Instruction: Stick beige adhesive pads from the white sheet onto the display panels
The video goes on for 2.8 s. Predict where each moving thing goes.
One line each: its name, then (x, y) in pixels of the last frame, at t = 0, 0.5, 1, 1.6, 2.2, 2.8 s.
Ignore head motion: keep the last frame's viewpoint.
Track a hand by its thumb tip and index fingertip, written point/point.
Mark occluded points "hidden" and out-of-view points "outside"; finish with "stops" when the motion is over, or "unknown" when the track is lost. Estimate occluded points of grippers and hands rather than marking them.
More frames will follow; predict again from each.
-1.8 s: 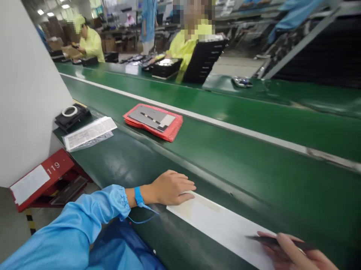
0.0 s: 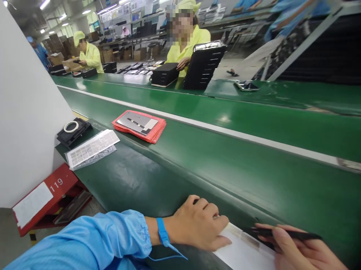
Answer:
black tweezers: (285, 234) (302, 244) (300, 242) (296, 241) stops
beige adhesive pad: (252, 241) (252, 241) (252, 241) (252, 241) (252, 241) (263, 249)
left hand: (234, 243)/(219, 223) (233, 241)/(229, 222) (237, 243)/(235, 228) stops
right hand: (268, 229)/(277, 228) (289, 232)/(296, 236) (281, 231)/(290, 237) (280, 233)/(287, 237) (277, 233)/(286, 237) (276, 233)/(285, 237)

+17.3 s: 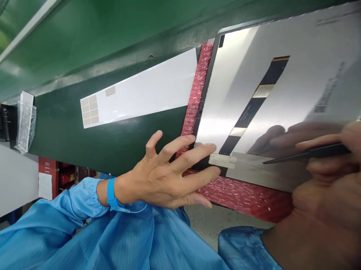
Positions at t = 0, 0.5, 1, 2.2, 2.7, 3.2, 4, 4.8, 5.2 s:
black tweezers: hidden hidden (353, 143) (342, 161) (249, 128) (189, 106) (124, 79) stops
display panel on red bubble wrap: (271, 113) (298, 106) (240, 136) (201, 155) outside (50, 140) (33, 133) stops
beige adhesive pad: (223, 160) hidden hidden hidden (67, 162) (66, 155) (65, 150) stops
left hand: (223, 212)/(218, 170) (219, 189)/(237, 163) (193, 181)/(219, 161) (229, 137)/(209, 135) (48, 142)/(70, 127) (62, 140)/(59, 137) (124, 120)/(115, 110) stops

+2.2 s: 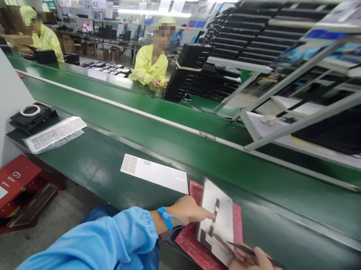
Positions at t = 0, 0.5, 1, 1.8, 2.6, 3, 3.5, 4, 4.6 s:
black tweezers: (254, 254) (224, 221) (201, 196) (171, 162) (171, 162) (170, 162) (169, 162) (255, 197) (305, 259)
display panel on red bubble wrap: (216, 221) (153, 164) (103, 156) (111, 147) stops
beige adhesive pad: hidden (135, 183) (115, 176) (93, 168) (93, 168) (93, 168) (93, 168) hidden hidden
beige adhesive pad: (147, 163) (147, 163) (147, 163) (147, 163) (147, 163) (147, 163) (155, 166) (222, 189) (269, 242)
left hand: (217, 222)/(203, 218) (144, 166)/(144, 164) (94, 158)/(91, 154) (157, 179)/(153, 170) (158, 179)/(153, 169) (158, 179)/(154, 170) (158, 179)/(155, 168) (151, 171)/(152, 162) (239, 242)/(234, 219)

